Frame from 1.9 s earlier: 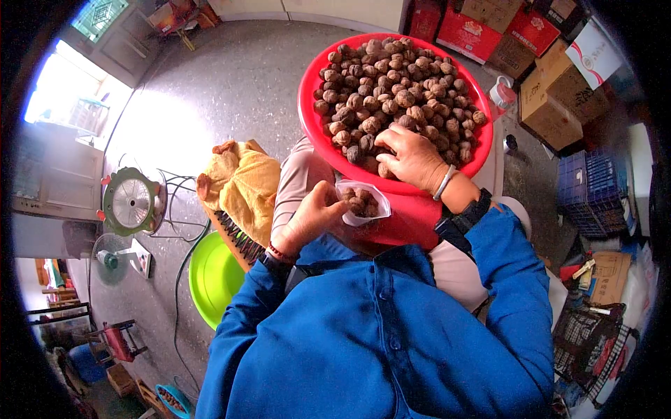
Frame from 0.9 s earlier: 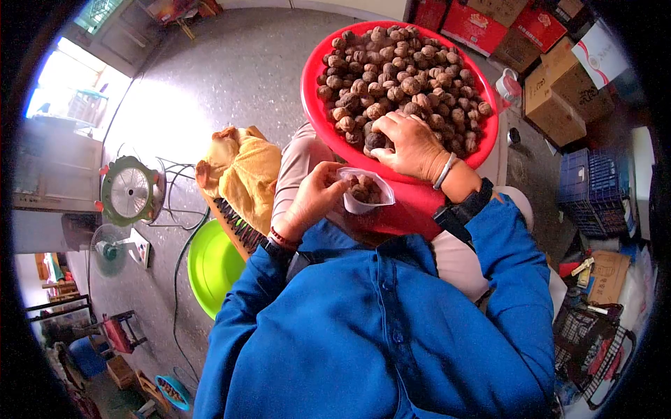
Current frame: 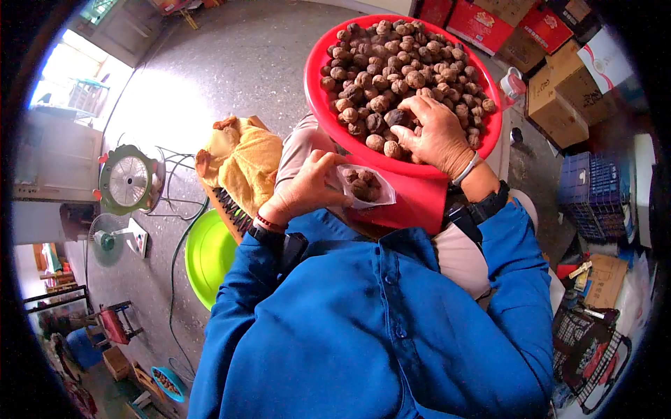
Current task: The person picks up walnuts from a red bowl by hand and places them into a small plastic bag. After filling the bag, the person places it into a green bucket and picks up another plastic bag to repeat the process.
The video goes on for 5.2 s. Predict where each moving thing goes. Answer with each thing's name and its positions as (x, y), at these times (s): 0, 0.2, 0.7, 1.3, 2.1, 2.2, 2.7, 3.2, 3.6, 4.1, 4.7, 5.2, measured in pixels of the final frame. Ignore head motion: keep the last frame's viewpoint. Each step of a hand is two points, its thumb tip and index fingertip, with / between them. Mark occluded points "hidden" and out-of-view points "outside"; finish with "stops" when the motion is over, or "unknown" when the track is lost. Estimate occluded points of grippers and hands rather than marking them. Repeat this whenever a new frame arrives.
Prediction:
small translucent white bag: (366, 186) (368, 190) (364, 187) (364, 188) (365, 191) (356, 187) (202, 193) (225, 261) (234, 261) (243, 252) (240, 265) (240, 265)
large dark walnut: (395, 117) (387, 118) (388, 131) stops
left hand: (346, 202)/(348, 160) (352, 189)/(358, 161) (351, 177)/(348, 171) (350, 183)/(347, 173) (345, 184)/(344, 178) (324, 179)/(321, 176) (178, 207)/(176, 208) (209, 260)/(208, 261) (216, 263)/(217, 262) (233, 254)/(228, 252) (232, 291)/(228, 289) (239, 280)/(229, 283)
right hand: (397, 127)/(406, 108) (394, 126)/(391, 105) (380, 170)/(393, 157) (381, 178)/(386, 175) (367, 181)/(370, 178) (366, 170)/(373, 169) (365, 175)/(370, 174) (359, 179)/(361, 177) (359, 183)/(361, 182) (357, 184)/(360, 182) (357, 182)/(360, 180) (355, 179)/(358, 177)

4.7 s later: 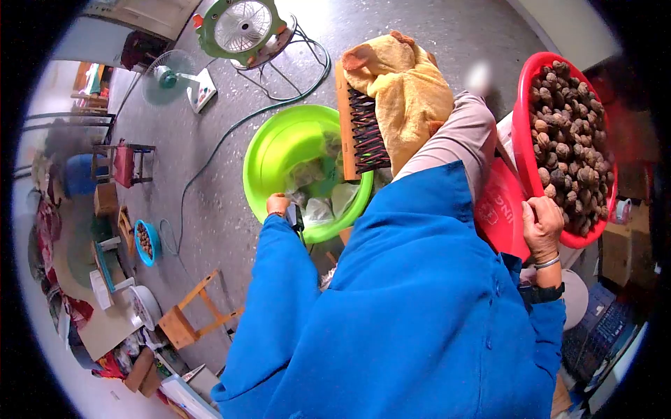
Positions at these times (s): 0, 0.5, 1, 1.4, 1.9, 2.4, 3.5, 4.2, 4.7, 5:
small translucent white bag: (305, 175) (305, 175) (305, 175) (305, 175) (306, 167) (305, 141) hidden hidden hidden hidden
left hand: (288, 197)/(284, 192) (302, 189)/(286, 185) (302, 184)/(287, 180) (301, 182)/(290, 177) (295, 170)/(293, 168) (291, 141)/(292, 137) (340, 112)/(337, 100) (537, 168)/(545, 162) (517, 166)/(523, 158) (510, 180)/(513, 175)
right hand: (527, 201)/(531, 203) (525, 196)/(530, 197) (524, 195)/(528, 197) (523, 193)/(527, 195) (524, 193)/(528, 195) (524, 191)/(528, 193) (527, 204)/(533, 206) (577, 263)/(580, 265) (529, 363)/(530, 367) (521, 365)/(519, 365)

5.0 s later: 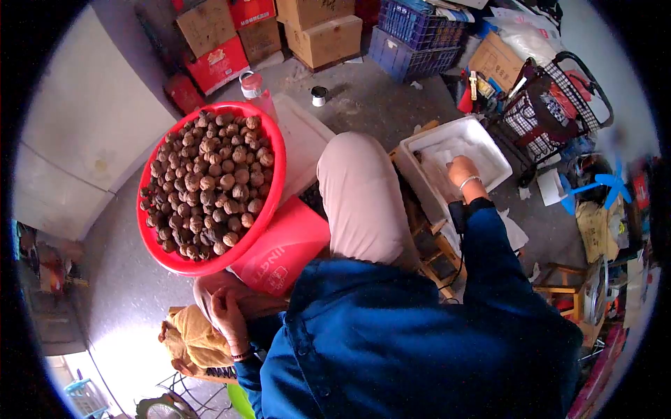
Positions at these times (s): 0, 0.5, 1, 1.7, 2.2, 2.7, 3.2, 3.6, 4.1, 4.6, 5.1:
small translucent white bag: (442, 170) (382, 123) (256, 267) (241, 292) (244, 289) (245, 292) (247, 302) (239, 301) (233, 297) stops
large dark walnut: (215, 233) (215, 233) (215, 233) (215, 233) (213, 232) (210, 236) (233, 290) (243, 292) hidden hidden hidden
left hand: (228, 290)/(224, 286) (233, 290)/(231, 284) (237, 308)/(235, 296) (226, 307)/(223, 301) (218, 310)/(213, 299) (216, 304)/(212, 292) (212, 304)/(208, 291) (213, 307)/(209, 291) (213, 306)/(207, 291) (215, 304)/(210, 289) (211, 301)/(207, 287)
right hand: (451, 163)/(453, 162) (379, 116)/(384, 121) (258, 287)/(256, 286) (240, 283)/(241, 284) (209, 239)/(201, 229) (211, 242)/(200, 232) (232, 300)/(218, 289) (238, 294)/(224, 291) (230, 277)/(223, 283) (234, 278)/(227, 288) (202, 202)/(189, 189)

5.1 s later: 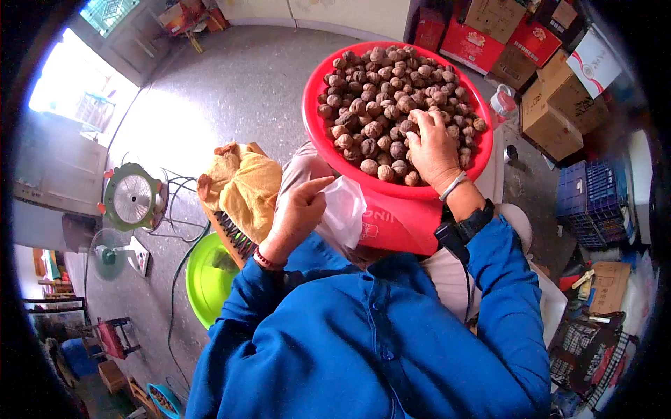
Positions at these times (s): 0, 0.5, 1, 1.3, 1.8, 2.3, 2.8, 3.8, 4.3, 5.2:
brown walnut: (410, 128) (407, 127) (365, 171) hidden hidden hidden hidden hidden hidden hidden
light brown walnut: (386, 173) (386, 173) (386, 173) (386, 173) (386, 172) (388, 169) (354, 206) hidden hidden hidden
light brown walnut: hidden hidden (429, 139) (429, 139) (429, 139) (429, 139) (429, 139) (428, 139) (376, 175) hidden
left hand: (321, 193)/(330, 180) (327, 195)/(335, 180) (331, 197)/(340, 181) (330, 198)/(340, 182) (334, 198)/(342, 183) (336, 197)/(344, 182) (335, 198)/(342, 181) (333, 206)/(337, 188) (339, 207)/(344, 188) (332, 200)/(339, 184)
right hand: (409, 130)/(413, 110) (403, 134)/(409, 116) (366, 178)/(369, 162) (380, 161)/(385, 154) (392, 172)/(387, 163) (393, 169)/(390, 157) (367, 195)/(362, 178) (427, 132)/(437, 131) (381, 179)/(384, 167) (373, 215)/(372, 211)

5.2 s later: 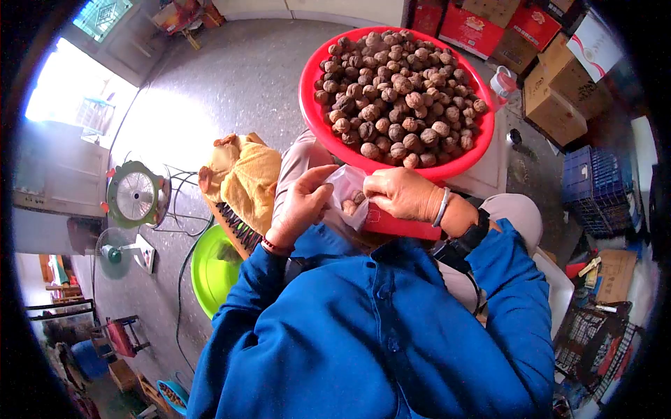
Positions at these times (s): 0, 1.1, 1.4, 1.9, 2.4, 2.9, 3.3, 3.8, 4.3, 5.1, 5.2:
brown walnut: hidden (406, 140) (379, 153) hidden hidden hidden hidden hidden hidden hidden hidden
brown walnut: hidden hidden hidden hidden (428, 136) (428, 136) (419, 136) (383, 151) hidden hidden hidden
right hand: (372, 197)/(371, 193) (405, 145)/(405, 127) (380, 156)/(381, 141) (363, 182)/(364, 166) (428, 110)/(433, 106) (425, 137)/(434, 126) (419, 136)/(423, 121) (385, 157)/(387, 138) (388, 148)/(394, 140) (518, 312)/(456, 332) (528, 334)/(504, 342)

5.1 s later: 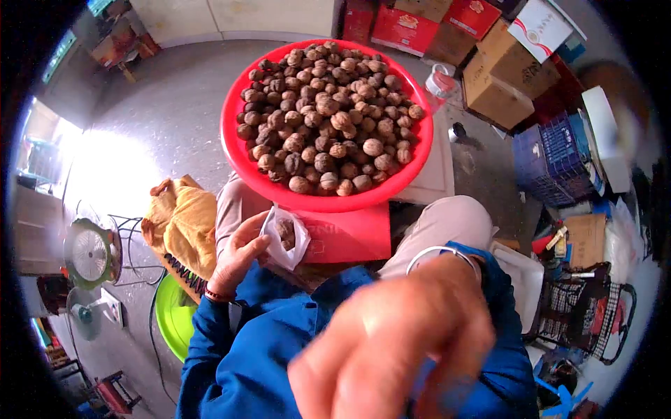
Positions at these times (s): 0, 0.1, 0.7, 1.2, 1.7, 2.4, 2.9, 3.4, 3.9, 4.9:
small dark walnut: hidden hidden hidden hidden hidden hidden hidden hidden (320, 164) (289, 224)
right hand: outside outside (469, 379)/(354, 417) (456, 381)/outside (265, 165)/(254, 148) (272, 164)/(260, 146) (271, 168)/(268, 154) (282, 206)/(281, 191) (320, 169)/(325, 157) (290, 204)/(296, 191)

